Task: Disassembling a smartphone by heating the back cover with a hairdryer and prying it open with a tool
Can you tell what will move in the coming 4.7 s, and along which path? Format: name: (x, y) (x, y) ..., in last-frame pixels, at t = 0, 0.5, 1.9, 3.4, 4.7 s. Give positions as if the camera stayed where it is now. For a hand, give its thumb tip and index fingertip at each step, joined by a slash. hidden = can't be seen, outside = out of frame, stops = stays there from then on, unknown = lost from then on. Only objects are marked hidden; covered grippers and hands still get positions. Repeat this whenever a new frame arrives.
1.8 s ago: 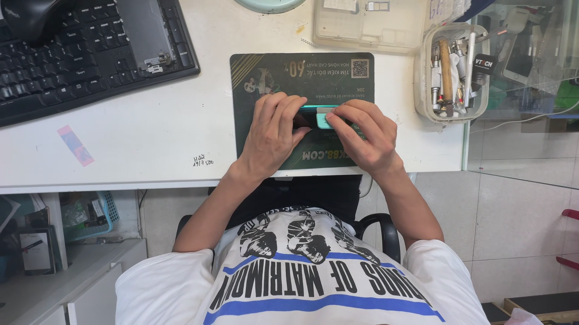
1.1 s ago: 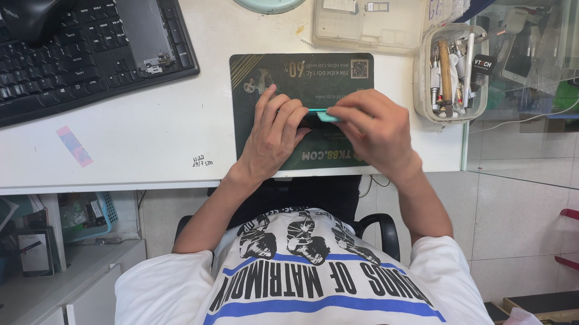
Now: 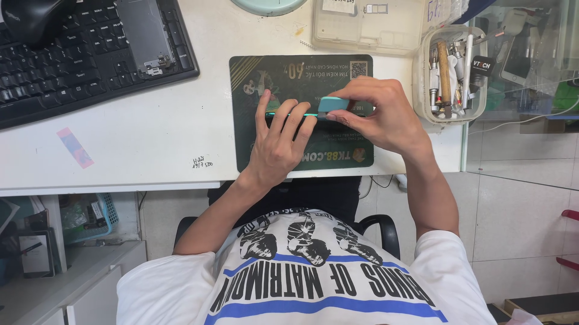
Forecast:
teal pry tool with metal blade: (332, 106) (332, 104) (336, 88) (328, 125) (334, 123)
thin orange flex strip: hidden hidden (259, 156) hidden (346, 132)
left hand: (306, 121)/(312, 118) (312, 127)/(294, 93) (247, 170)/(253, 171) (332, 131)/(320, 108) (324, 122)/(321, 122)
right hand: (329, 112)/(325, 103) (330, 112)/(326, 91) (328, 154)/(332, 123) (365, 111)/(373, 110) (358, 128)/(354, 132)

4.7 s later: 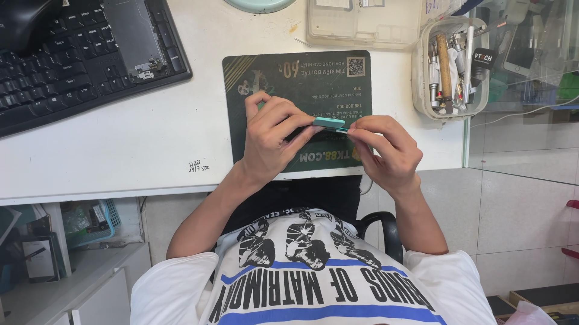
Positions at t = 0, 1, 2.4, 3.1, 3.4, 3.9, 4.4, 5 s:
green smartphone: (315, 126) (315, 126) (302, 81) (300, 84) (298, 83) (303, 86) (299, 82) (293, 81)
teal pry tool with metal blade: (329, 124) (330, 119) (230, 92) stops
thin orange flex strip: (342, 132) (341, 127) (340, 113) (327, 107) (328, 106) (328, 113) (336, 121) (325, 120)
left hand: (319, 123)/(315, 123) (318, 120)/(315, 120) (300, 80)/(297, 68) (298, 73)/(294, 84) (297, 72)/(292, 85) (299, 76)/(293, 86) (294, 68)/(283, 89) (288, 68)/(281, 89)
right hand: (354, 128)/(349, 132) (349, 125)/(344, 127) (337, 105)/(338, 113) (324, 109)/(330, 118) (324, 108)/(330, 119) (328, 111)/(331, 125) (322, 122)/(328, 136) (321, 125)/(326, 140)

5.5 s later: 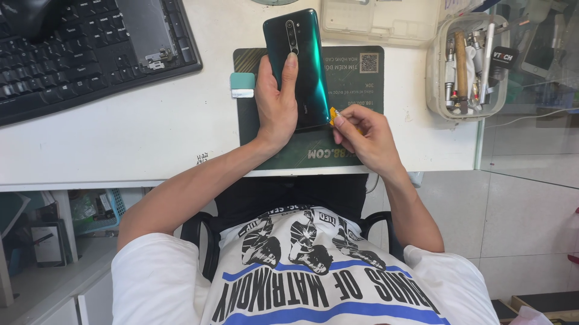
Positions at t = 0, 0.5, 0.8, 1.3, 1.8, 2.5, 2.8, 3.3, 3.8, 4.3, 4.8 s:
green smartphone: (299, 69) (300, 70) (301, 71) (298, 71) (301, 70) (299, 78) (298, 79) (295, 77) (297, 79) (291, 78) (292, 79)
thin orange flex strip: (337, 117) (337, 118) (335, 116) (332, 118) (335, 116) (347, 124) (348, 123) (349, 126) (340, 124) (333, 123) (332, 128)
left hand: (290, 57)/(294, 65) (294, 60)/(283, 84) (297, 64)/(287, 85) (291, 61)/(281, 86) (299, 61)/(305, 51) (257, 43)/(321, 39) (254, 49)/(316, 40) (249, 56)/(310, 39) (251, 54)/(313, 38) (243, 59)/(301, 39) (246, 57)/(307, 41)
right hand: (335, 118)/(334, 129) (336, 118)/(333, 130) (334, 118)/(337, 134) (333, 118)/(331, 133) (333, 118)/(334, 135) (342, 120)/(338, 134) (344, 119)/(338, 131) (341, 119)/(335, 132) (341, 121)/(340, 136) (337, 120)/(329, 132) (333, 124)/(333, 141)

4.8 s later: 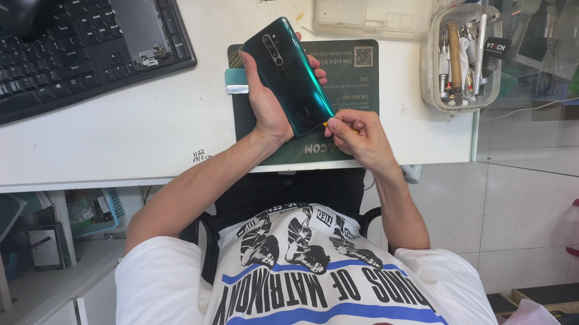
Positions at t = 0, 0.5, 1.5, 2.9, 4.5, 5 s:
green smartphone: (288, 77) (286, 73) (290, 78) (303, 80) (309, 70) (315, 77)
thin orange flex strip: (328, 125) (326, 118) (333, 137) (335, 141) (338, 136) (336, 144)
left hand: (242, 56)/(302, 39) (238, 57)/(296, 33) (246, 55)/(306, 43) (255, 44)/(322, 40) (268, 32)/(336, 30) (278, 32)/(342, 40)
right hand: (329, 121)/(329, 137) (328, 113)/(324, 130) (404, 180)/(399, 177) (409, 197)/(414, 189) unknown

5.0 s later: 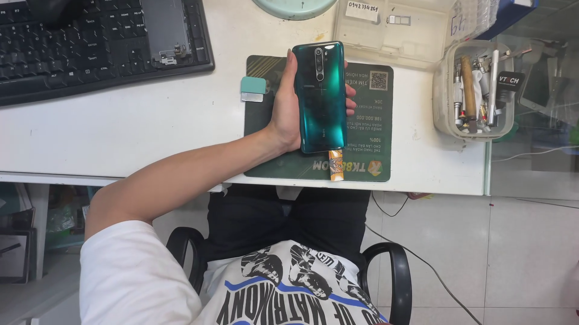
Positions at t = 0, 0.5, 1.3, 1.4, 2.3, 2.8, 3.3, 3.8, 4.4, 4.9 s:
green smartphone: (320, 97) (325, 109) (328, 103) (328, 102) (330, 105) (331, 107) (329, 96) (332, 88) (330, 85) (328, 84)
thin orange flex strip: (337, 165) (330, 179) (330, 174) (329, 174) (330, 176) (326, 179) (348, 164) (348, 158) (353, 152) (349, 152)
pink and white hairdryer: hidden (513, 176) (490, 107) (487, 107) (486, 114) (486, 112) (486, 111) (484, 109) (479, 108) (475, 109)
left hand: (288, 51)/(349, 65) (301, 65)/(354, 84) (346, 99)/(338, 83) (351, 107)/(340, 84) (348, 100)/(342, 84) (347, 100)/(342, 87) (342, 96)/(327, 72) (345, 107)/(339, 66) (346, 108)/(336, 67) (346, 111)/(331, 71)

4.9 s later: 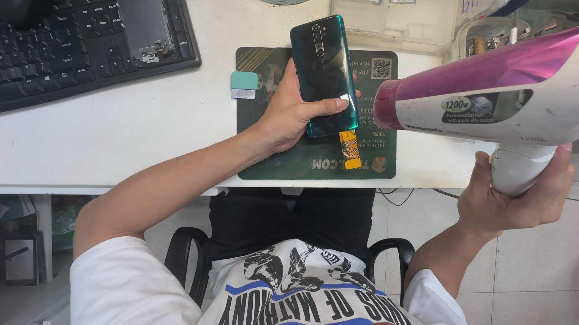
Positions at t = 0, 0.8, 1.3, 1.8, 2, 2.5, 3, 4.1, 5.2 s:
green smartphone: (325, 77) (336, 95) (332, 89) (332, 89) (330, 88) (333, 83) (332, 76) (333, 81) (337, 89)
thin orange flex strip: (350, 150) (319, 175) (320, 171) (319, 171) (320, 170) (338, 164) (346, 152) (352, 154) (345, 161)
pink and white hairdryer: (489, 97) (501, 103) (496, 113) (490, 125) (489, 145) (494, 138) (483, 122) (490, 117) (485, 117)
left hand: (346, 106)/(328, 62) (347, 97)/(344, 78) (344, 89)/(342, 75) (342, 88)/(341, 77) (339, 86)/(338, 77) (334, 91)/(339, 66) (329, 86)/(336, 62) (335, 90)/(334, 68) (333, 77)/(338, 85)
right hand: (484, 150)/(567, 150) (501, 151)/outside (496, 160)/outside (489, 168)/outside (496, 161)/(560, 173) (505, 172)/(575, 181) (482, 165)/(562, 170) (493, 169)/(574, 176) (490, 168)/(566, 170)

